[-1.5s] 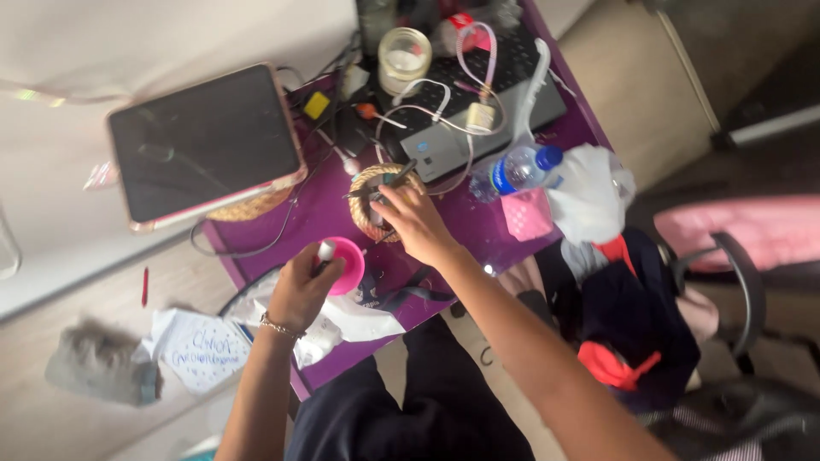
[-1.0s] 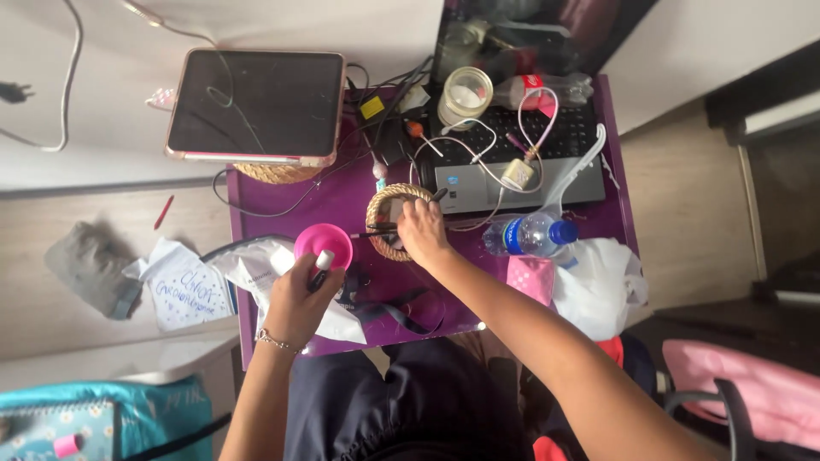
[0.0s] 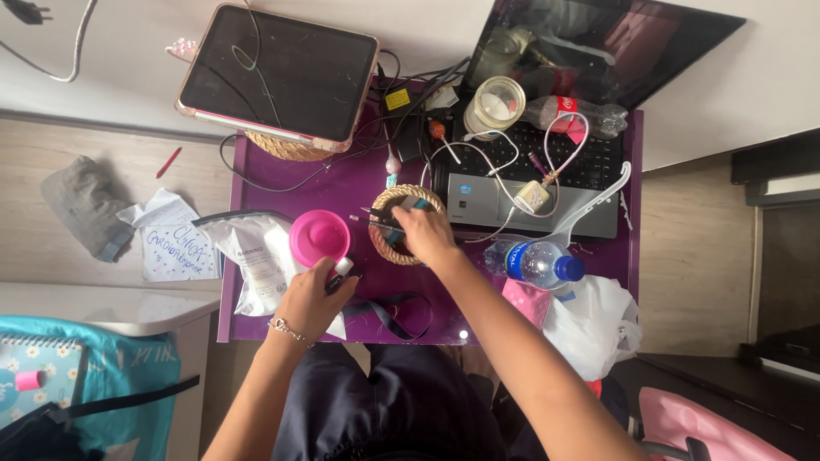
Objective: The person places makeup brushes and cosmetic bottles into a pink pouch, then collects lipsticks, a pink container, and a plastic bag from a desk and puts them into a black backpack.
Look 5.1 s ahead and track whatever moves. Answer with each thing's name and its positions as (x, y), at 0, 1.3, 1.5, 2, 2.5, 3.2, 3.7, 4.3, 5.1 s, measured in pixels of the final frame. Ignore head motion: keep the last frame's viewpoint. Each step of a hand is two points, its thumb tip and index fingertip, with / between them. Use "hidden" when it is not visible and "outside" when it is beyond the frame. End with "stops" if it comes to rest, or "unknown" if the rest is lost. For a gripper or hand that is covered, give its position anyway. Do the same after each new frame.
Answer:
red lip gloss tube with white cap: (338, 274) (351, 276) (360, 269) (365, 269) (376, 309) outside outside outside outside
thin black makeup brushes: (387, 220) (433, 202) (478, 182) (483, 163) (484, 224) hidden hidden hidden hidden
left hand: (354, 280)/(338, 272) (365, 285)/(346, 278) (373, 280)/(355, 273) (380, 274)/(360, 267) (377, 319)/(368, 307) outside outside outside outside
right hand: (416, 227)/(396, 204) (410, 212)/(421, 202) (456, 197)/(467, 198) (463, 187)/(495, 167) (401, 314)/(388, 295) outside outside outside outside

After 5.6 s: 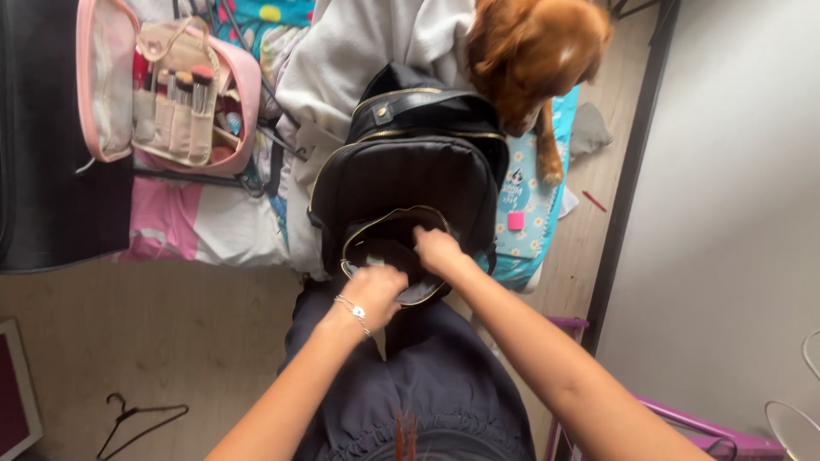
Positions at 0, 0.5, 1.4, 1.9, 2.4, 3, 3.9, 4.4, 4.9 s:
pink makeup pouch: (182, 100) (182, 100) (182, 100) (191, 100) (214, 122) (235, 139) (231, 119) (220, 111) (226, 125)
black backpack with gold zippers: (407, 192) (413, 197) (418, 178) stops
left hand: (394, 304)/(396, 290) (395, 233)/(404, 217) (189, 199)/(130, 172) (92, 99)/(72, 54) (187, 150)/(186, 103) (243, 144)/(226, 112) (229, 144)/(217, 110) (153, 6)/outside (156, 20)/(160, 26)
right hand: (424, 248)/(423, 236) (425, 278)/(414, 274) (297, 77)/(305, 73) (152, 17)/outside (215, 41)/(213, 51) (149, 46)/(154, 49) (180, 2)/(185, 3) outside (258, 84)/(261, 90)

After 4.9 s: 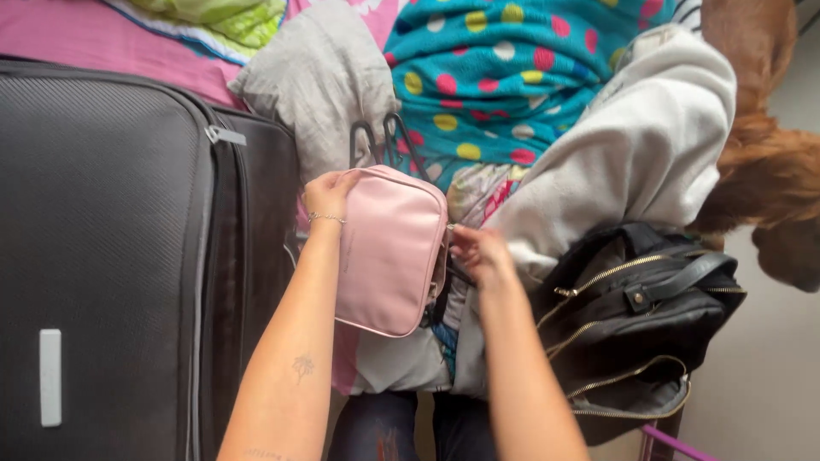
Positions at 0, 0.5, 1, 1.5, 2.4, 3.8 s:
pink makeup pouch: (382, 251) (392, 290) (383, 292) (374, 282) outside outside
black backpack with gold zippers: (628, 333) (628, 333) (628, 333) (628, 333) (628, 333) (632, 373)
left hand: (359, 175)/(353, 175) (446, 244)/(408, 197) (431, 228)/(415, 223) (431, 225)/(393, 209) (612, 444)/(573, 444) outside
right hand: (456, 229)/(456, 234) (443, 249)/(442, 248) (430, 349)/(441, 353) (339, 362)/(324, 354) (670, 458)/(647, 419) outside

